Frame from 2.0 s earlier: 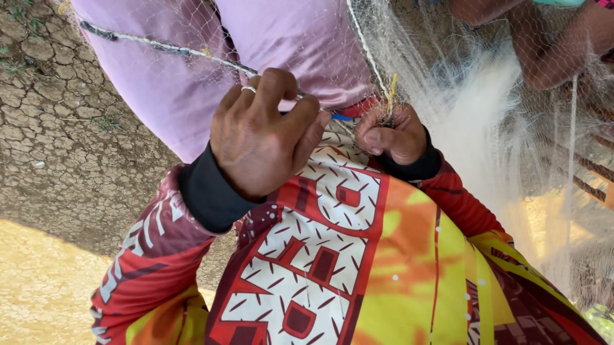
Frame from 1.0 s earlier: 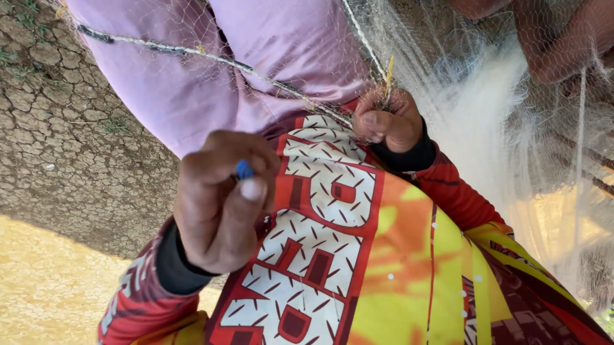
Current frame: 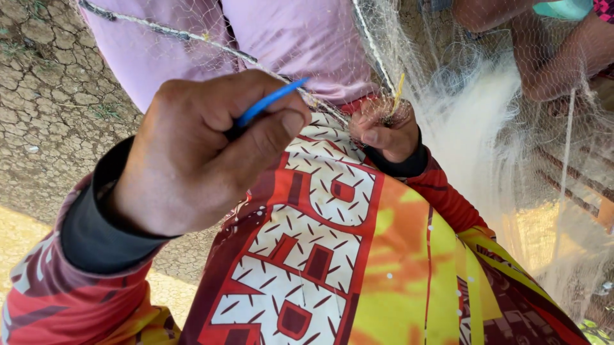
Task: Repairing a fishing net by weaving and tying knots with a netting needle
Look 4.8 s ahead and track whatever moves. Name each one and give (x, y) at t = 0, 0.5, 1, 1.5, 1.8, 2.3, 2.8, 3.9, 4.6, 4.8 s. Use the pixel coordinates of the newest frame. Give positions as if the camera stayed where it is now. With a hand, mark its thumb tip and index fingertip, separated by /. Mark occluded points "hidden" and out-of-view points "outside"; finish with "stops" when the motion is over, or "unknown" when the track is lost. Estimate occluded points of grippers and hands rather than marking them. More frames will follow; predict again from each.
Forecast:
blue netting needle: (264, 103) (342, 83) (342, 101) (358, 103) (377, 254) (379, 198) (387, 191) (327, 130) (335, 137) (340, 141)
white fishing net with weighted rope: (391, 105) (386, 94) (385, 92) (368, 83) (377, 87) (374, 89) (380, 102) (388, 104) (389, 108) (383, 106)
left hand: (297, 124)/(299, 132) (352, 92)/(334, 44) (339, 96)/(328, 90) (365, 121)/(383, 91) (372, 192)/(375, 190) (356, 185)/(367, 181) (368, 182)/(379, 181) (315, 139)/(317, 125) (324, 143)/(322, 134) (330, 147)/(334, 129)
right hand: (367, 136)/(367, 126) (377, 113)/(371, 119) (381, 107)/(376, 111) (359, 119)/(352, 112) (366, 103)/(359, 115) (365, 112)/(367, 127) (368, 130)/(358, 125) (408, 131)/(379, 140) (412, 123)/(378, 143) (410, 117)/(374, 146)

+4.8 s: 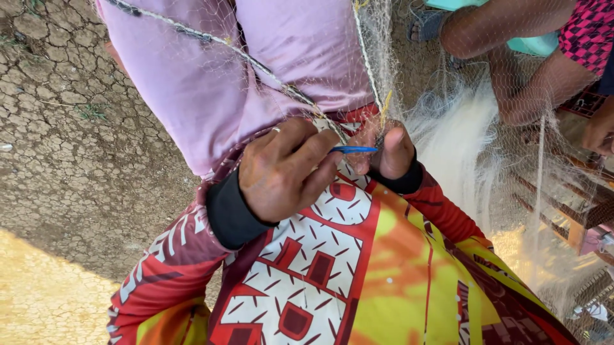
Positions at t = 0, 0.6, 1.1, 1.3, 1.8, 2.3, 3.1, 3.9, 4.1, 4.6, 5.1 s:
blue netting needle: (347, 149) (316, 239) (275, 172) (259, 161) (295, 104) (350, 134) (326, 86) (254, 59) outside (192, 3) (173, 55)
white fishing net with weighted rope: (382, 123) (376, 113) (381, 114) (379, 114) (405, 104) (399, 98) (389, 102) (414, 53) (394, 26) (370, 10) (373, 24)
left hand: (339, 155)/(342, 138) (317, 236)/(320, 225) (275, 183)/(274, 158) (253, 166)/(255, 156) (291, 116)/(282, 94) (327, 136)/(330, 129) (348, 112)/(347, 114) (285, 44)/(303, 21) outside (212, 0)/(213, 5) (201, 40)/(204, 19)
right hand: (406, 133)/(371, 158) (363, 138)/(345, 114) (360, 142)/(357, 131) (356, 136)/(356, 138) (388, 126)/(385, 120) (377, 121)/(372, 91) (365, 127)/(364, 124) (395, 67)/(389, 68) (369, 41)/(369, 34) (349, 28)/(346, 25) (354, 40)/(352, 40)

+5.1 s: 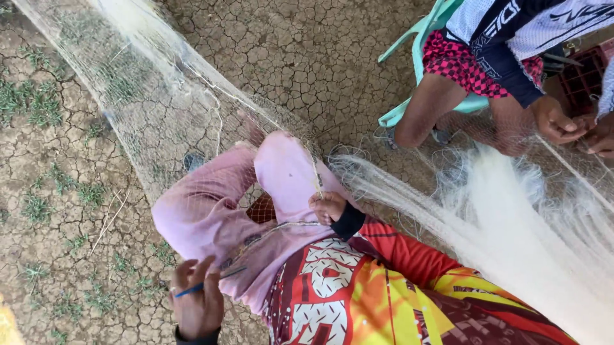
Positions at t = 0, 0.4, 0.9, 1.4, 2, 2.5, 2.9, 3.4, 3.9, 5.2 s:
blue netting needle: (203, 285) (228, 269) (292, 236) (287, 240) (301, 249) (297, 300) (327, 295) (346, 301) (346, 295) (307, 251)
white fishing net with weighted rope: (319, 192) (338, 199) (336, 218) (329, 220) (328, 224) (328, 222) (333, 230) (327, 236) (328, 239) (321, 237)
left hand: (214, 270)/(215, 258) (248, 260)/(267, 254) (278, 236)/(277, 240) (272, 242)/(269, 243) (306, 243)/(306, 233) (303, 296)/(305, 285) (318, 305)/(322, 285) (329, 304)/(334, 293) (329, 298)/(334, 286) (310, 260)/(299, 246)
right hand: (315, 206)/(314, 207) (334, 214)/(337, 218) (328, 235)/(331, 240) (322, 234)/(320, 236) (321, 238)/(317, 240) (322, 235)/(319, 237) (328, 250)/(322, 248) (326, 258)/(321, 257) (325, 269)/(318, 258) (321, 251)/(321, 253)

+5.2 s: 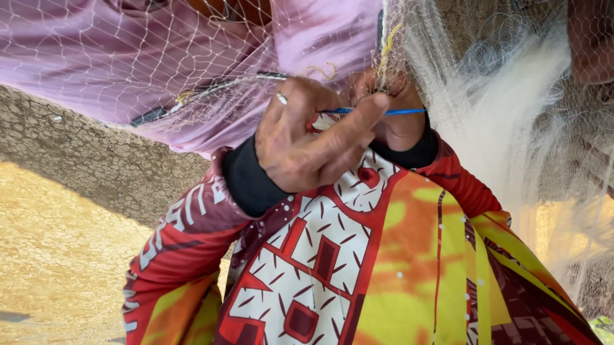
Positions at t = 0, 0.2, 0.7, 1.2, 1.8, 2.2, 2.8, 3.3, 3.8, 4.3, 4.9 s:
blue netting needle: (376, 112) (385, 121) (341, 152) (393, 153) (391, 153) (389, 154) (394, 159) (406, 167) (398, 133) (341, 85) (365, 86)
white fishing net with weighted rope: (381, 79) (380, 79) (388, 73) (415, 79) (401, 81) (398, 83) (398, 80) (401, 80) (400, 68) (394, 60) (387, 54)
left hand: (366, 123)/(375, 102) (375, 114)/(379, 104) (343, 169)/(353, 139) (371, 150)/(384, 141) (367, 148)/(366, 152) (368, 147)/(362, 152) (367, 154)/(373, 155) (376, 162)/(388, 160) (387, 137)/(382, 105) (322, 89)/(321, 76) (367, 97)/(381, 64)
right hand: (369, 103)/(363, 103) (365, 101)/(362, 98) (363, 101)/(362, 105) (391, 105)/(377, 112) (380, 110)/(373, 115) (380, 116)/(369, 112) (384, 110)/(370, 104) (379, 117)/(369, 109) (382, 95)/(374, 97) (379, 82)/(375, 79) (369, 78)/(369, 88)

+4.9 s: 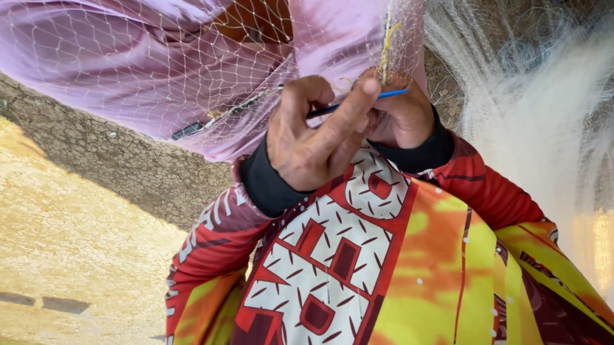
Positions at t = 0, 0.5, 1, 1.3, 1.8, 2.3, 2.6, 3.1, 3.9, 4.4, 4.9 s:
blue netting needle: (357, 102) (365, 118) (244, 153) (133, 152) (290, 167) (353, 209) (348, 199) (313, 144) (286, 112) (322, 114) (324, 120)
white fishing net with weighted rope: (382, 71) (371, 75) (378, 75) (380, 72) (382, 71) (379, 84) (400, 90) (412, 89) (386, 97) (381, 99) (381, 102)
left hand: (363, 111)/(367, 82) (361, 126)/(360, 102) (249, 162)/(252, 133) (173, 168)/(166, 138) (291, 170)/(288, 123) (324, 197)/(355, 178) (321, 186)/(357, 168) (310, 142)/(316, 115) (314, 122)/(315, 130) (339, 132)/(341, 137) (334, 140)/(335, 147)
right hand: (367, 93)/(367, 102) (355, 97)/(344, 99) (362, 93)/(345, 94) (366, 87)/(346, 92) (365, 91)/(349, 93) (358, 111)/(357, 118) (382, 114)/(369, 111) (397, 112)/(385, 106) (372, 126)/(370, 125) stops

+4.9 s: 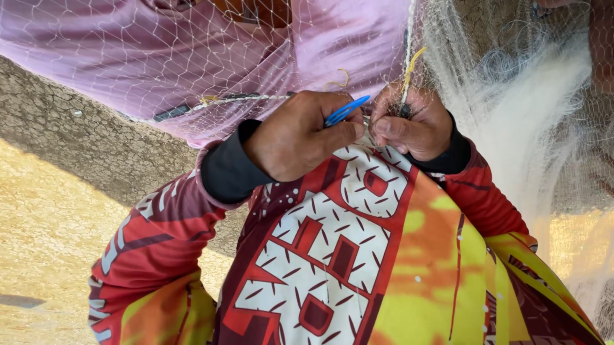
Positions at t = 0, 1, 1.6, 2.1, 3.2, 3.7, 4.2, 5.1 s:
blue netting needle: (344, 112) (326, 129) (369, 135) (371, 133) hidden hidden hidden (354, 88)
white fishing net with weighted rope: (403, 100) (413, 96) (406, 100) (402, 101) (400, 95) (421, 87) (411, 77) (406, 77)
left hand: (353, 134)/(353, 141) (326, 122)/(324, 96) (350, 120)/(330, 121) (353, 126)/(341, 121) unknown
right hand: (382, 124)/(378, 121) (396, 123)/(388, 118) (391, 128)/(383, 122) (388, 129)/(379, 123) (375, 127)/(374, 115) (392, 120)/(389, 105) (386, 103)/(380, 105) (388, 99)/(384, 98)

